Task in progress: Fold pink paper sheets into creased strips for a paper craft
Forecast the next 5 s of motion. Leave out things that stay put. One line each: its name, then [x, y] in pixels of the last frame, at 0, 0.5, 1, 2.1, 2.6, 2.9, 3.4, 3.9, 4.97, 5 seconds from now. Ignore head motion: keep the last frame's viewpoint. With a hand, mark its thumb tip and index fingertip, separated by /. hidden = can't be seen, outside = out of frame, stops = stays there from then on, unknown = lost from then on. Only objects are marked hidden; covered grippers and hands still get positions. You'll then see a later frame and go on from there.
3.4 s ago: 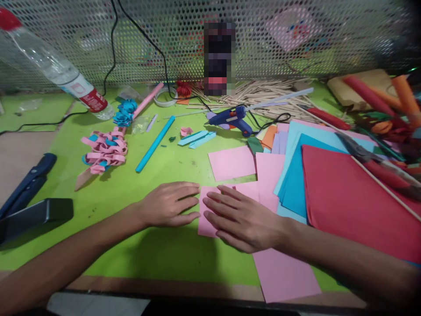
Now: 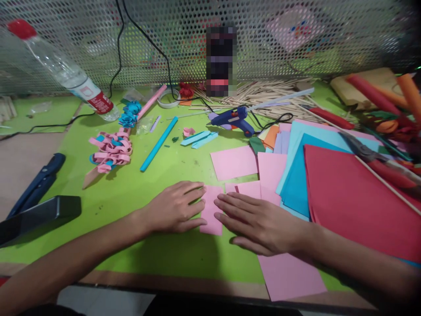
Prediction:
small folded pink paper sheet: [211, 211] [211, 210] [211, 211] [212, 211] [213, 211] [214, 211] [213, 206] [212, 199] [218, 204] [219, 202]
left hand: [206, 224]/[203, 205] [205, 223]/[205, 202] [205, 223]/[208, 207] [206, 214]/[219, 205] [207, 215]/[220, 205] [209, 215]/[222, 197] [215, 257]/[214, 245] [214, 226]/[219, 213] [213, 204]/[214, 201] [214, 201]/[215, 198]
right hand: [234, 242]/[216, 215] [228, 229]/[214, 214] [226, 228]/[211, 212] [230, 231]/[223, 218] [230, 210]/[222, 200] [234, 203]/[224, 196] [232, 205]/[224, 200] [229, 206]/[220, 199] [232, 207]/[229, 206] [232, 205]/[229, 204]

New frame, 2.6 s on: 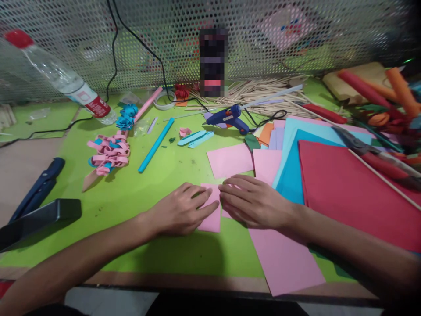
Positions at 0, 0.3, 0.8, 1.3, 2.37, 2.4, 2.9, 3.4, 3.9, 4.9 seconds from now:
small folded pink paper sheet: [210, 209] [211, 209] [210, 204] [209, 196] [215, 201] [215, 199] [217, 175] [216, 177] [213, 169] [216, 178]
left hand: [205, 213]/[217, 202] [207, 213]/[219, 195] [213, 254]/[213, 242] [212, 223]/[217, 210] [209, 201]/[211, 198] [210, 198]/[211, 196] [206, 170]/[207, 171] [215, 175]/[214, 171] [208, 165]/[204, 167] [202, 161]/[204, 157]
right hand: [227, 207]/[219, 198] [231, 200]/[221, 194] [229, 202]/[221, 197] [226, 203]/[217, 197] [228, 204]/[225, 202] [228, 202]/[225, 201] [239, 170]/[238, 171] [235, 170]/[236, 171] [230, 171]/[230, 169] [230, 172]/[236, 179]

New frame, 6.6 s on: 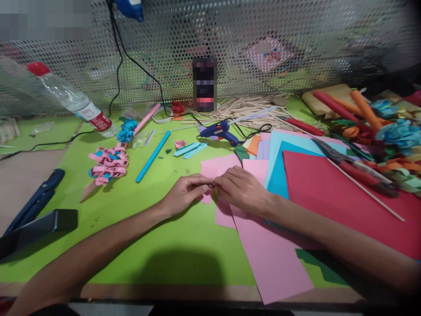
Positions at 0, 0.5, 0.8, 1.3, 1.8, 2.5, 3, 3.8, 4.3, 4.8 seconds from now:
left hand: [211, 187]/[218, 182] [210, 186]/[216, 182] [212, 188]/[218, 183] [216, 193]/[215, 194] [211, 185]/[216, 184] [212, 187]/[217, 185] [213, 188]/[219, 178] [213, 194]/[221, 177] [213, 194]/[219, 176] [214, 197]/[223, 177]
right hand: [219, 186]/[216, 185] [219, 182]/[218, 182] [221, 179]/[219, 182] [207, 158]/[197, 157] [222, 181]/[217, 179] [218, 182]/[212, 182] [220, 180]/[216, 179] [221, 181]/[219, 182] stops

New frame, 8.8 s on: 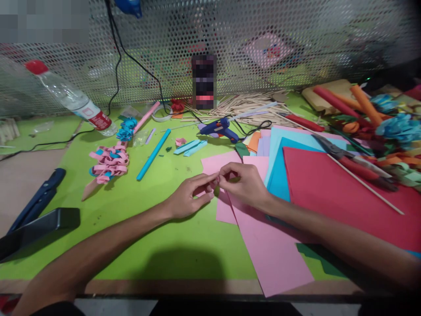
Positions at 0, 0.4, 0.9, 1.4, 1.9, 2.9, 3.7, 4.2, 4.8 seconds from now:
left hand: [215, 194]/[224, 172] [215, 193]/[222, 171] [215, 194]/[224, 172] [214, 193]/[222, 173] [217, 194]/[219, 196] [205, 190]/[205, 190] [188, 167]/[202, 171] [207, 187]/[210, 187] [190, 169]/[192, 169]
right hand: [222, 177]/[220, 178] [222, 177]/[219, 177] [221, 178]/[219, 178] [225, 177]/[223, 178] [216, 153]/[205, 146] [222, 188]/[216, 185] [236, 170]/[224, 170] [221, 187]/[218, 192] [226, 185]/[225, 192]

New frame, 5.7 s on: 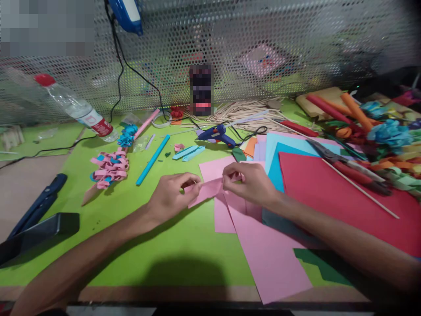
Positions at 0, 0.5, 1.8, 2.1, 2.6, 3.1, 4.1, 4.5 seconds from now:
small folded pink paper sheet: [207, 191] [209, 193] [210, 181] [206, 176] [206, 184] [211, 187] [207, 194] [209, 194]
left hand: [201, 186]/[201, 185] [204, 192]/[206, 191] [207, 195]/[208, 172] [193, 169]/[194, 168] [197, 178]/[198, 162] [203, 190]/[207, 185] [194, 178]/[196, 175] [198, 186]/[200, 186]
right hand: [229, 178]/[226, 179] [219, 190]/[216, 193] [218, 183]/[225, 187] [218, 186]/[227, 185] [219, 186]/[215, 176] [220, 185]/[216, 179] [222, 195]/[222, 203] [223, 200]/[222, 206]

